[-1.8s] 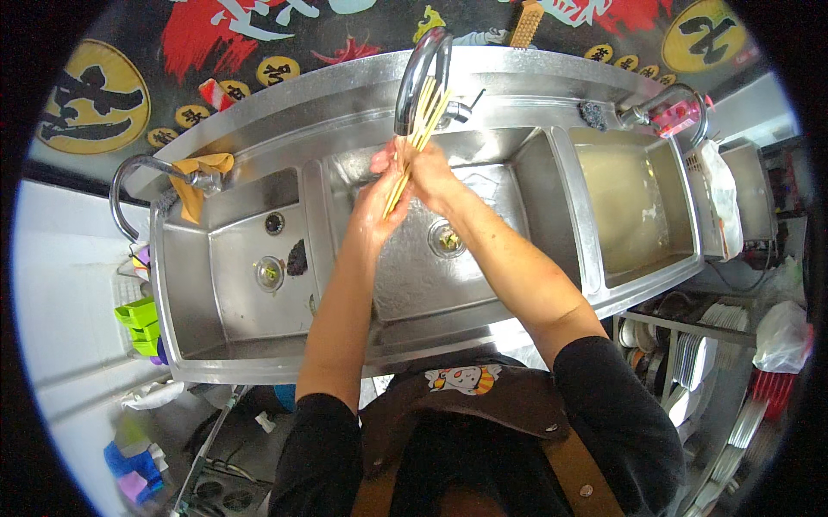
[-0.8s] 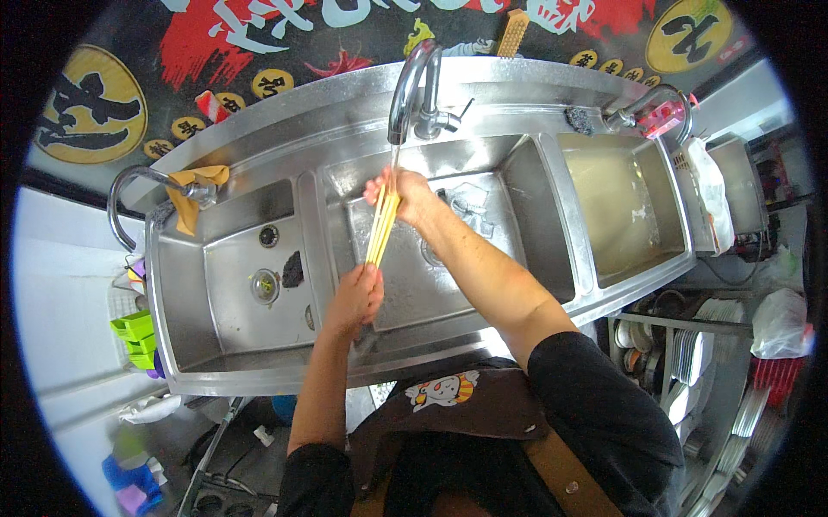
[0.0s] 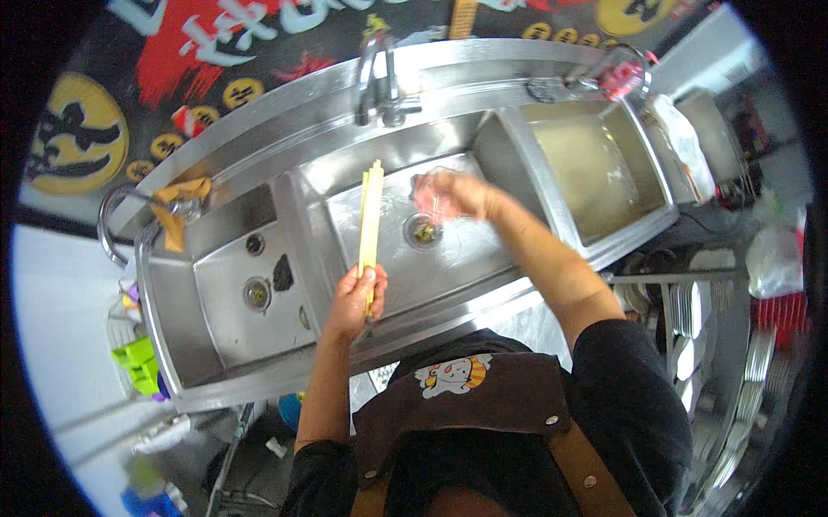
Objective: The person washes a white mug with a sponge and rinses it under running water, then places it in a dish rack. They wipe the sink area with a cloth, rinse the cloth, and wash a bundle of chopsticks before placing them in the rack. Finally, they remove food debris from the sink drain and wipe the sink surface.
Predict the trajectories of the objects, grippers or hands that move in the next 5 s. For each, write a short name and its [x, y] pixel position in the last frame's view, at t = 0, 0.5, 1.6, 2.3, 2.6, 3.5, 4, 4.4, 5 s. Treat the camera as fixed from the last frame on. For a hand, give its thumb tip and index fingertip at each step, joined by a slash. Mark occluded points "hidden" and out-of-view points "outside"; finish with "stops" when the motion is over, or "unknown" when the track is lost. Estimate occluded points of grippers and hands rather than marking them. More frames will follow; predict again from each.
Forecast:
bundle of wooden chopsticks: [371, 233] [419, 221] [636, 194] [667, 163] [704, 134] [701, 103] [691, 92] [668, 99] [661, 106]
left hand: [367, 270]/[378, 279] [421, 259]/[412, 278] [509, 228]/[499, 208] [597, 155]/[592, 145] [639, 126]/[628, 118] [682, 152]/[683, 140] stops
right hand: [426, 183]/[418, 188] [466, 257]/[461, 257] [620, 178]/[612, 186] [658, 159]/[651, 160] [696, 134]/[690, 135] [686, 96]/[682, 98] [677, 85]/[675, 87] [655, 93]/[655, 98] [651, 99]/[650, 99]

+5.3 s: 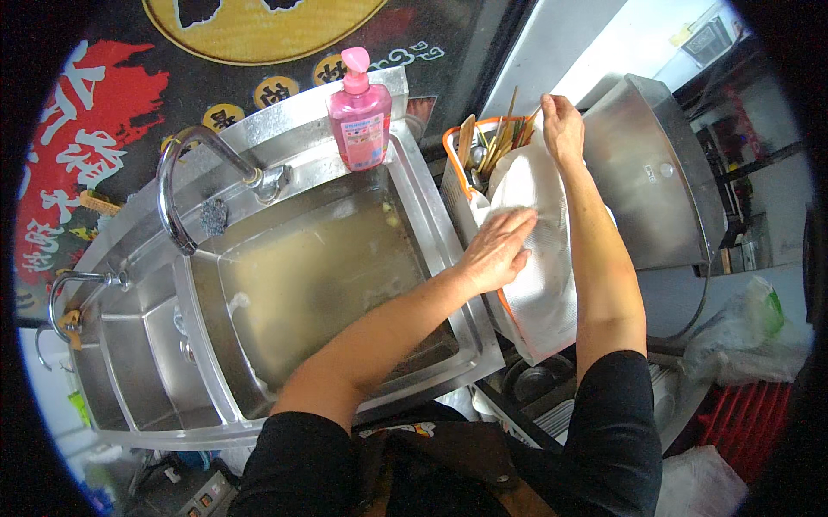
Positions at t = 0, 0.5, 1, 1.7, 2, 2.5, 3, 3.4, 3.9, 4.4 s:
white cover cloth: [541, 235] [520, 217] [534, 227] stops
round mesh drain strainer: [190, 350] [190, 350] [190, 350] [190, 350] [190, 350] [190, 350] [190, 350] [190, 350] [208, 346] [163, 332]
left hand: [527, 252]/[535, 216] [426, 210]/[415, 187] [290, 369]/[290, 358] [200, 443]/[186, 429] [168, 435]/[156, 427] [134, 417]/[133, 413] [129, 414]/[133, 417] [129, 420]/[135, 424] stops
right hand: [546, 97]/[549, 100] [543, 117]/[544, 114] [333, 286]/[340, 285] [215, 444]/[210, 437] [212, 435]/[203, 428] [222, 412]/[225, 402] [211, 395]/[224, 392] [208, 333]/[215, 322] [221, 339]/[225, 329] [177, 327]/[180, 323]

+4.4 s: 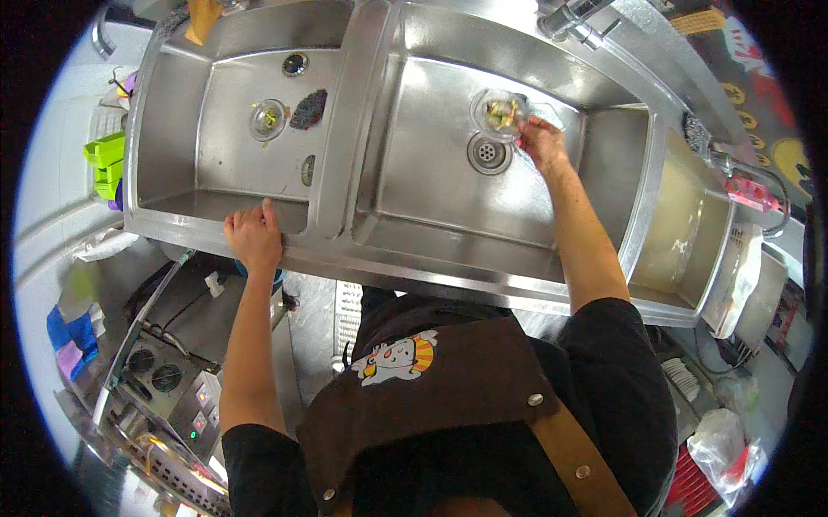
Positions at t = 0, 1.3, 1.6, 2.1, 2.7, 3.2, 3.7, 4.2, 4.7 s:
round mesh drain strainer: [501, 114] [242, 264] [271, 261] [242, 259] [198, 258] [486, 155] stops
gray mesh dishcloth: [538, 114] [538, 114] [538, 114] [538, 114] [538, 114] [538, 114] [538, 114] [533, 127] [484, 69]
left hand: [269, 203]/[266, 216] [380, 367]/[383, 364] [377, 361]/[380, 357] [365, 358]/[368, 355] [204, 275]/[187, 265] [233, 206]/[231, 209] stops
right hand: [519, 123]/[523, 122] [250, 252]/[248, 251] [276, 250]/[273, 250] [250, 250]/[248, 248] [228, 247]/[232, 248] [496, 166]/[500, 165] [534, 144]/[538, 145] [505, 133]/[512, 134] [532, 40]/[522, 25]

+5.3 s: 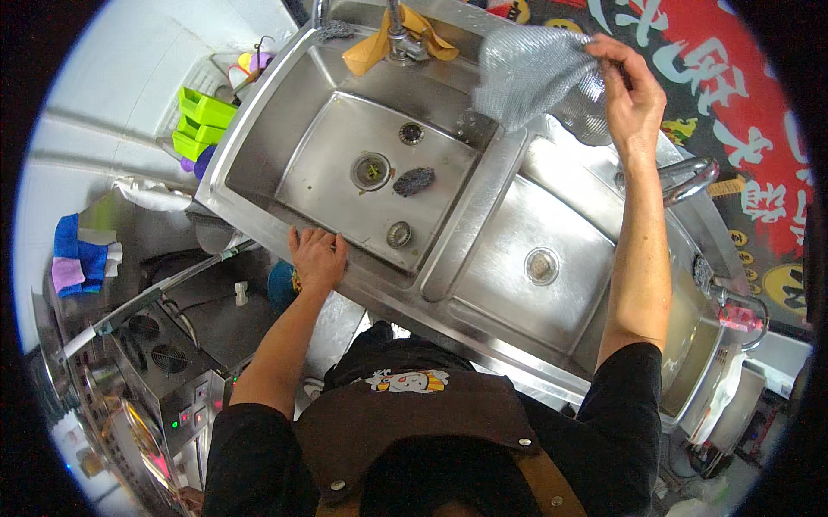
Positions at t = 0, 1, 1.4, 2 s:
gray mesh dishcloth: [543, 80] [529, 128] stops
chrome faucet lever: [418, 49] [418, 49] [421, 50] [437, 53]
left hand: [339, 237]/[332, 239] [359, 245]/[353, 248] [440, 70]/[423, 33] [410, 127]/[413, 130]
right hand: [603, 61]/[593, 49] [468, 192]/[495, 163] [476, 198]/[498, 166] [478, 196]/[495, 162]

